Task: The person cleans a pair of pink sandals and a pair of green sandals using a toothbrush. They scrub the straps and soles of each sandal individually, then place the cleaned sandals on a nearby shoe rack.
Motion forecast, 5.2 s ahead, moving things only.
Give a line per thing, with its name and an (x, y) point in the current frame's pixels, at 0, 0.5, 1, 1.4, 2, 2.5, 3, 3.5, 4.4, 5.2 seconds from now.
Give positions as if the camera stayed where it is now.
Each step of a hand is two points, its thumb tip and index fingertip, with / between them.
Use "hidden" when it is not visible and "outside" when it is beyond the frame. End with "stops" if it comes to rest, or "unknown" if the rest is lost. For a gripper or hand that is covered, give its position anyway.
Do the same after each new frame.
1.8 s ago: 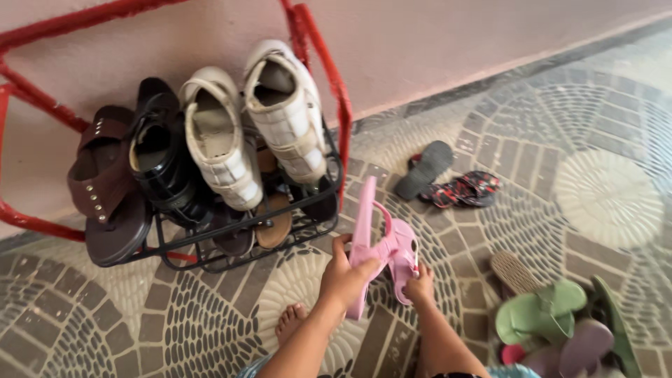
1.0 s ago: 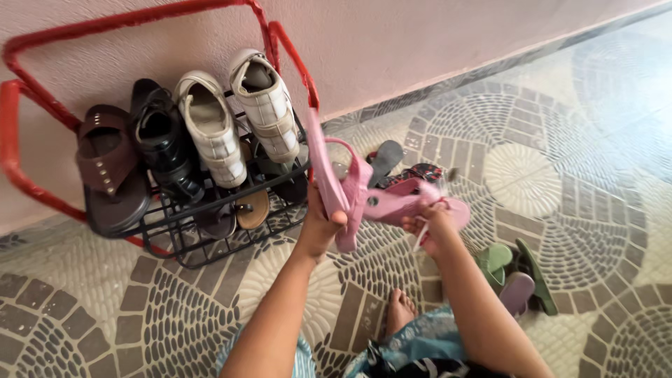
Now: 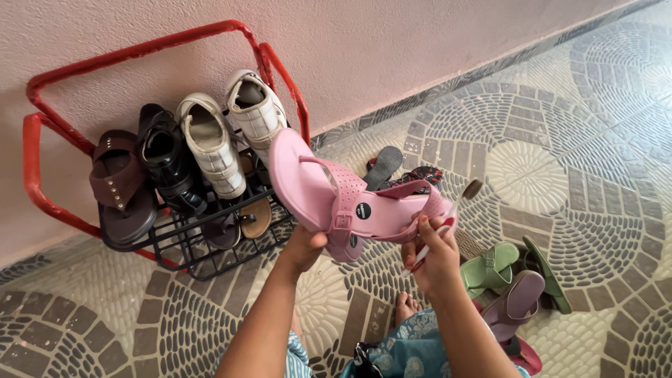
pink sandal: (313, 194) (344, 207) (302, 186) (312, 190) (300, 249) (191, 248) (200, 243) (206, 219) (189, 224) (189, 224)
pink sandal: (397, 214) (399, 225) (360, 220) (367, 217) (339, 265) (212, 286) (219, 267) (213, 239) (193, 235) (193, 235)
red and white toothbrush: (445, 226) (434, 248) (427, 235) (449, 232) (408, 246) (369, 234) (367, 219) (367, 222) (365, 241) (406, 218)
left hand: (319, 240)/(340, 210) (373, 260)/(375, 222) (302, 217)/(338, 193) (322, 220)/(357, 196) (337, 277)/(301, 260) (205, 310)/(182, 277) (209, 284)/(193, 262) (188, 228)/(169, 226) (366, 373)/(354, 361) (320, 311)/(321, 320)
right hand: (427, 221)/(420, 224) (422, 236)/(414, 238) (419, 240)/(414, 234) (426, 242)/(416, 239) (412, 268)/(390, 256) (368, 251)/(354, 243) (364, 234)/(355, 229) (364, 238)/(354, 232) (367, 266)/(349, 253) (395, 240)/(383, 227)

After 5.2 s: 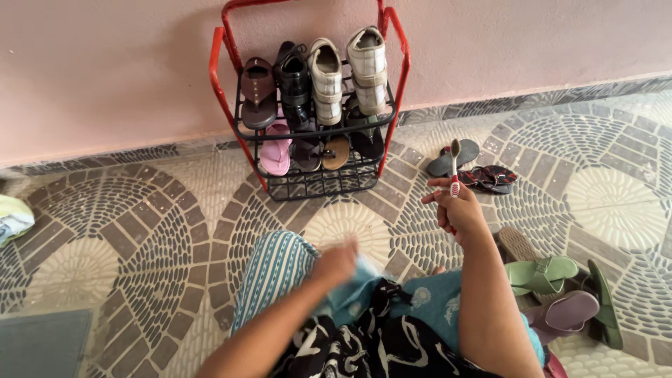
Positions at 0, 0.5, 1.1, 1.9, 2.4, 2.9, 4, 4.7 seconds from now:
red and white toothbrush: (455, 178) (437, 182) (438, 180) (545, 212) (527, 286) (513, 253) (505, 188) (424, 183)
light green sandal: (540, 275) (540, 275) (540, 275) (540, 275) (517, 275) (487, 250) (450, 181) (415, 135)
left hand: (353, 248)/(351, 258) (285, 200)/(280, 182) (285, 184)/(258, 159) (424, 189)/(406, 173) (424, 193)/(418, 179) (463, 230)/(464, 221) (380, 157)/(384, 154) (402, 140)/(415, 144)
right hand: (439, 195)/(431, 183) (427, 200)/(421, 187) (435, 201)/(420, 183) (530, 217)/(528, 208) (519, 288)/(528, 286) (500, 254)/(500, 257) (482, 196)/(482, 190) (427, 205)/(427, 191)

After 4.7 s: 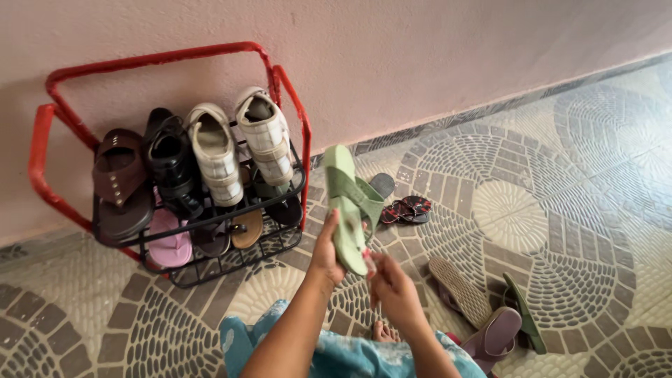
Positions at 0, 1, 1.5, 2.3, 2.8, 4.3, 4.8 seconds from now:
red and white toothbrush: (365, 252) (369, 250) (354, 280) (362, 289) (407, 246) (422, 235) (420, 245)
light green sandal: (350, 209) (365, 206) (351, 207) (333, 194) (370, 212) (390, 230) (391, 229)
left hand: (335, 212)/(348, 208) (343, 218)/(365, 217) (326, 217)/(353, 214) (307, 210)/(335, 200) (331, 208)/(374, 208) (391, 274)/(379, 211) (379, 275)/(378, 215)
right hand: (374, 278)/(371, 261) (366, 269)/(368, 266) (355, 299)/(357, 291) (362, 312)/(364, 308) (421, 267)/(412, 258) (437, 256)/(427, 246) (440, 264)/(428, 254)

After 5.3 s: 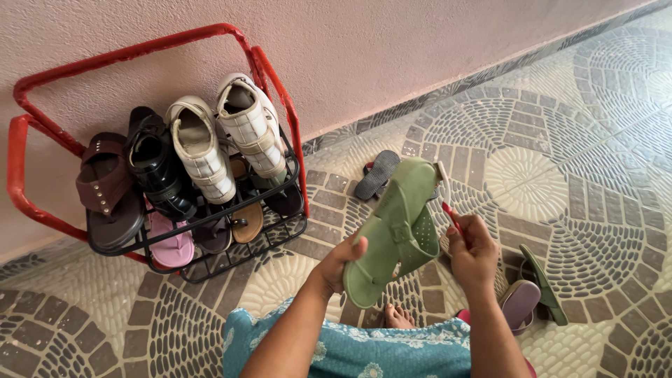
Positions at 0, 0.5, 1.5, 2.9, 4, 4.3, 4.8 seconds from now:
red and white toothbrush: (448, 208) (473, 208) (435, 219) (414, 220) (450, 213) (415, 237) (404, 227)
light green sandal: (394, 231) (390, 251) (365, 230) (372, 230) (374, 228) (366, 218) (355, 213)
left hand: (362, 238)/(391, 223) (349, 221)/(401, 254) (369, 230)/(360, 212) (371, 244)/(367, 206) (364, 246)/(376, 210) (365, 240)/(355, 196) (352, 219)/(337, 193)
right hand: (452, 228)/(454, 225) (451, 219)/(437, 212) (407, 239)/(410, 223) (420, 227)/(419, 220) (452, 218)/(446, 213) (420, 242)/(418, 238) (411, 234)/(411, 230)

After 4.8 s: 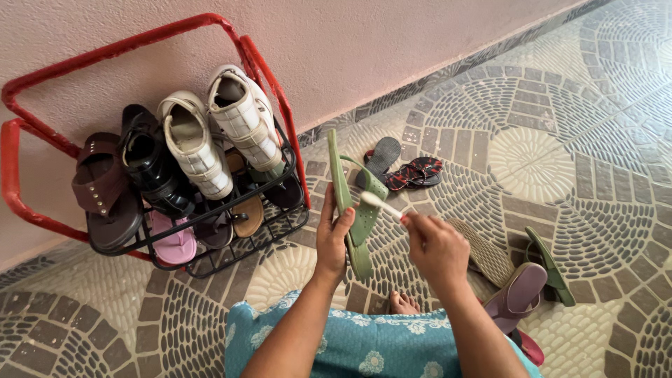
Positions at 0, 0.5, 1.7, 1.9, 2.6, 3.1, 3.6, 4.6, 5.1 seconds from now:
red and white toothbrush: (401, 216) (402, 217) (398, 223) (396, 234) (384, 253) (372, 258) (382, 231) (379, 248) (382, 241)
light green sandal: (352, 205) (352, 207) (358, 219) (349, 217) (336, 204) (316, 194) (333, 197) (318, 192) (305, 188)
left hand: (348, 211)/(333, 186) (344, 216)/(350, 193) (337, 215)/(377, 215) (318, 203)/(369, 195) (318, 204)/(355, 191) (303, 204)/(333, 183) (312, 205)/(348, 191) (299, 207)/(323, 192) (283, 203)/(313, 184)
right hand: (409, 223)/(409, 220) (410, 222)/(408, 216) (409, 229)/(402, 225) (403, 235)/(399, 231) (393, 255)/(392, 251) (378, 265)/(378, 260) (386, 240)/(388, 237) (382, 255)/(387, 259) (385, 249)/(382, 251)

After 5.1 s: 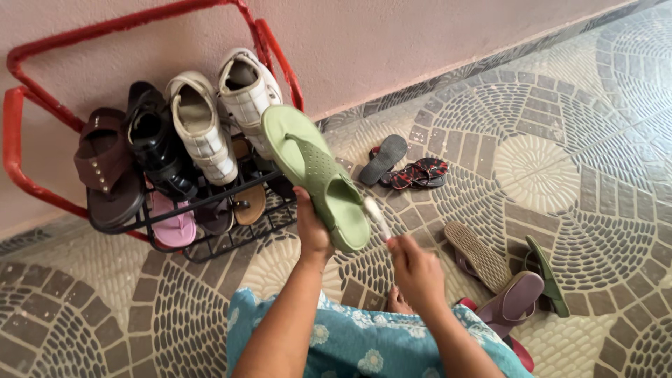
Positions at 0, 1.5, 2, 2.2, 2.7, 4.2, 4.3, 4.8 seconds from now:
red and white toothbrush: (388, 237) (379, 238) (378, 238) (399, 233) (406, 229) (427, 233) (431, 227) (451, 208)
light green sandal: (316, 177) (325, 197) (325, 195) (321, 194) (326, 187) (389, 213) (391, 214) (397, 221)
left hand: (294, 191)/(324, 174) (358, 204)/(315, 190) (360, 206)/(312, 186) (353, 202)/(307, 187) (315, 189)/(333, 177) (393, 240)/(378, 190) (397, 249)/(383, 188) (396, 254)/(390, 197)
right hand: (392, 245)/(388, 247) (389, 242)/(386, 243) (381, 245)/(384, 247) (397, 241)/(397, 240) (408, 237)/(401, 245) (443, 228)/(439, 224) (442, 228)/(439, 224) (458, 210)/(458, 205)

